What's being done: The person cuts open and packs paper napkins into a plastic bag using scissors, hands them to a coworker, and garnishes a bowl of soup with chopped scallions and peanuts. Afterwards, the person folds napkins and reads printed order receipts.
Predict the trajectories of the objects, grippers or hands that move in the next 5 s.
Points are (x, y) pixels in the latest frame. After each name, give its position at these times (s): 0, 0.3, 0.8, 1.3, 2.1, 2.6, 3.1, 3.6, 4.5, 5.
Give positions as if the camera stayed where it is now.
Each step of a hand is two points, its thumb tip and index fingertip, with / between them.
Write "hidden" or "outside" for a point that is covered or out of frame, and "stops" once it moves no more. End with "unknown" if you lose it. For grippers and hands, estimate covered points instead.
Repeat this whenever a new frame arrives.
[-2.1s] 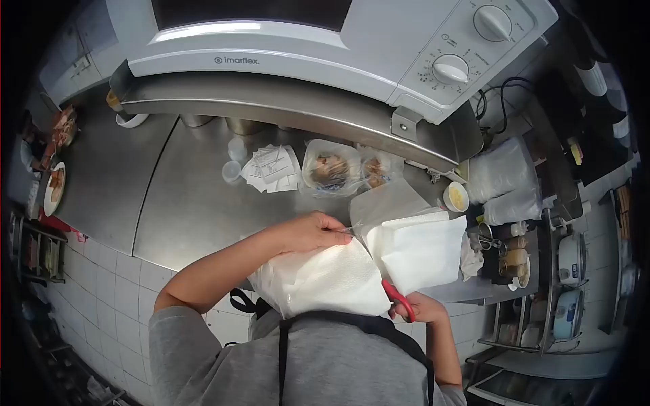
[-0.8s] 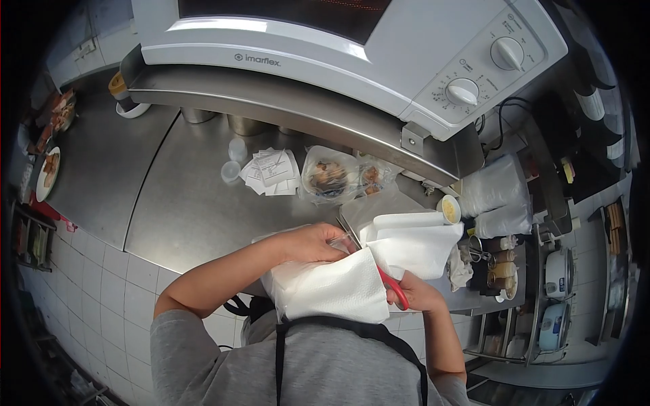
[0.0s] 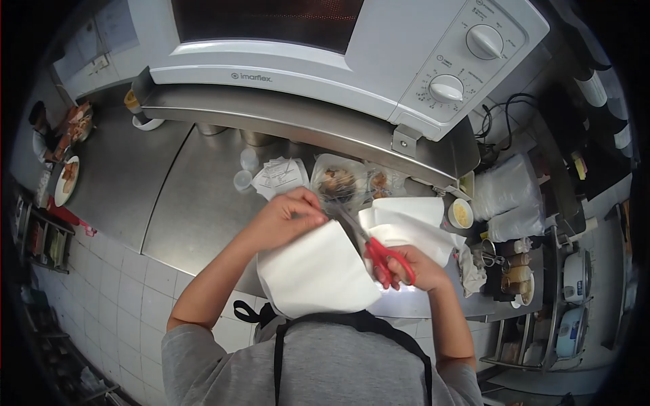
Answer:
red-handled scissors: (374, 248) (382, 245) (397, 247) (422, 232) (425, 232) (423, 232) (423, 231) (420, 234) (422, 237) (438, 244)
tall napkin stack in plastic wrap: (317, 270) (296, 234) (312, 219) (285, 196) (303, 197) (297, 195) (288, 195) (239, 186) (234, 160) (233, 160)
left hand: (321, 223)/(325, 221) (275, 186)/(280, 180) (338, 222)/(342, 189) (260, 173)/(264, 173) (303, 158)/(289, 152) (304, 168)/(277, 162) (275, 171)/(253, 141) (191, 184)/(185, 186) (204, 153)/(203, 154) (397, 248)/(376, 195)
right hand: (384, 263)/(368, 264) (402, 254)/(374, 259) (407, 243)/(393, 263) (436, 229)/(402, 241) (437, 233)/(404, 244) (435, 234)/(401, 243) (434, 234)/(404, 244) (432, 233)/(401, 244) (435, 235)/(401, 243) (457, 245)/(409, 254)

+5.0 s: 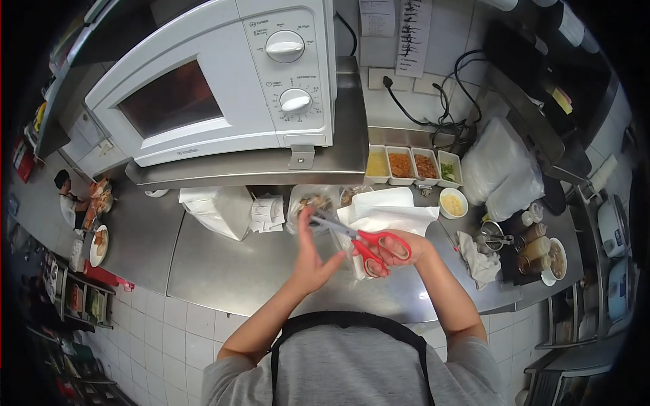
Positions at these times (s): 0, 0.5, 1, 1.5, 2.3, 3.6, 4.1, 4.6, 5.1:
red-handled scissors: (362, 240) (458, 245) (439, 267) (427, 276) stops
shorter napkin stack in plastic bag: (384, 225) (377, 231) (376, 231) (376, 239) (341, 244) (321, 269) (319, 269) (322, 272) (337, 255)
small bunch of loose white napkins: hidden hidden hidden (382, 229) (353, 225) (350, 264) (353, 265) (356, 272) (460, 232)
left hand: (342, 253)/(308, 210) (355, 233)/(338, 206) (346, 236)/(326, 211) (339, 224)/(341, 242) (298, 222)/(293, 223) (304, 222)/(302, 235) (303, 220)/(301, 235) (308, 222)/(305, 236) (303, 225)/(301, 225)
right hand: (391, 236)/(354, 256) (478, 267)/(441, 247) (440, 261)/(452, 247) (418, 220)/(413, 218) (341, 252)/(352, 229) (330, 260)/(313, 231) (333, 263)/(317, 233) (337, 266)/(326, 232) (454, 208)/(453, 193)

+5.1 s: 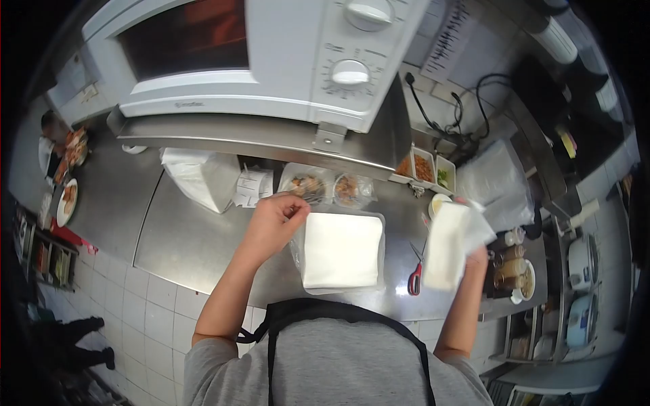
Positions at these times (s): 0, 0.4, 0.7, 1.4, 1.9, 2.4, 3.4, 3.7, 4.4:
shorter napkin stack in plastic bag: (341, 250) (343, 255) (339, 246) (329, 262) (336, 272) (332, 265) (338, 276) (335, 281) (367, 261)
small bunch of loose white napkins: (453, 242) (411, 255) stops
left hand: (309, 212)/(306, 211) (306, 240)/(295, 244) (304, 234)/(292, 253) (355, 285)/(369, 261) (316, 259)/(325, 237) (296, 268)/(308, 231) (281, 291)/(298, 281) (283, 302)/(289, 251) (362, 324)/(344, 263)
right hand: (460, 220)/(457, 204) (411, 244)/(426, 234) (387, 249)/(387, 262) (382, 262)/(389, 273) (336, 263)/(330, 259) (315, 306)/(297, 260) (391, 298)/(376, 279) (392, 305)/(393, 258) (375, 321)/(382, 279)

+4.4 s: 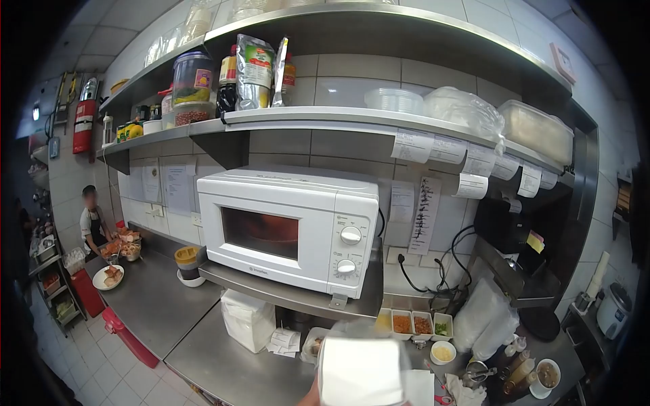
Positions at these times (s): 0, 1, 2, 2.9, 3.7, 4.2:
tall napkin stack in plastic wrap: (248, 319) (248, 319) (248, 319) (248, 319) (246, 321) (276, 351)
shorter napkin stack in plastic bag: (361, 369) (333, 72) (307, 103) (301, 80) hidden hidden
left hand: outside/(347, 375) (324, 76)/(318, 78) (207, 221)/(199, 193) (288, 98)/(282, 90) (244, 318)/(245, 309) (259, 365)/(255, 362)
right hand: outside/(375, 386) (340, 80)/(362, 76) (368, 193)/(376, 158) (322, 88)/(342, 82) (259, 332)/(252, 310) (313, 361)/(314, 358)

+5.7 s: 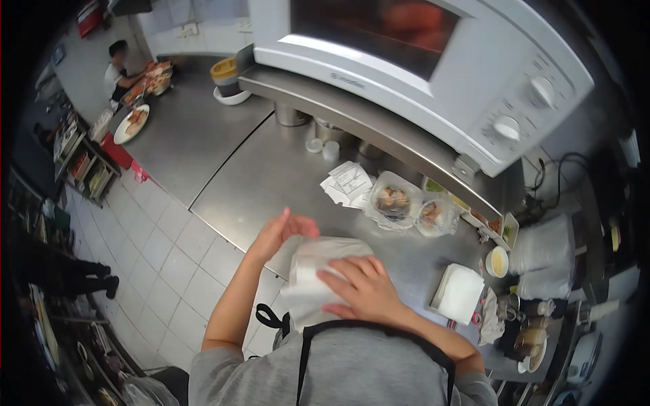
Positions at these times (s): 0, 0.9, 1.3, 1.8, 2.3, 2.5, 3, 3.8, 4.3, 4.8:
tall napkin stack in plastic wrap: (323, 279) (338, 276) (336, 277) (333, 275) (335, 277) (336, 276) (344, 280) (375, 243) (371, 245) (373, 252)
left hand: (288, 213)/(313, 223) (331, 245)/(326, 247) (324, 238)/(325, 236) (327, 243)/(326, 242) (324, 246)/(324, 250) (325, 242)/(329, 249) (315, 248)/(327, 265) (335, 262)/(333, 255) (339, 275)/(336, 265) (336, 278)/(348, 269)
right hand: (327, 309)/(322, 275) (357, 307)/(339, 299) (348, 313)/(336, 297) (344, 317)/(334, 293) (345, 314)/(338, 285) (352, 315)/(344, 285) (368, 291)/(375, 250) (420, 225)/(425, 210) (393, 238)/(410, 210) (395, 237)/(410, 216)

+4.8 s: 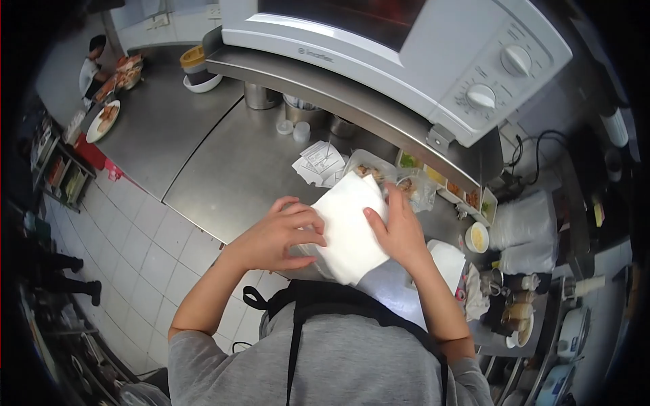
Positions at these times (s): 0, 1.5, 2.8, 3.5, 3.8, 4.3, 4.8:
tall napkin stack in plastic wrap: (347, 228) (360, 227) (348, 241) (342, 242) (332, 246) (320, 244) (317, 239)
left hand: (311, 257)/(323, 247) (329, 220)/(336, 217) (281, 250)/(287, 250) (335, 198)/(351, 197) (332, 195)/(337, 198) (333, 193)/(334, 200) (332, 197)/(334, 203)
right hand: (369, 211)/(385, 190) (359, 211)/(357, 190) (314, 261)/(323, 225) (347, 246)/(375, 213) (339, 249)/(361, 205) (333, 260)/(346, 220) (327, 285)/(349, 213)

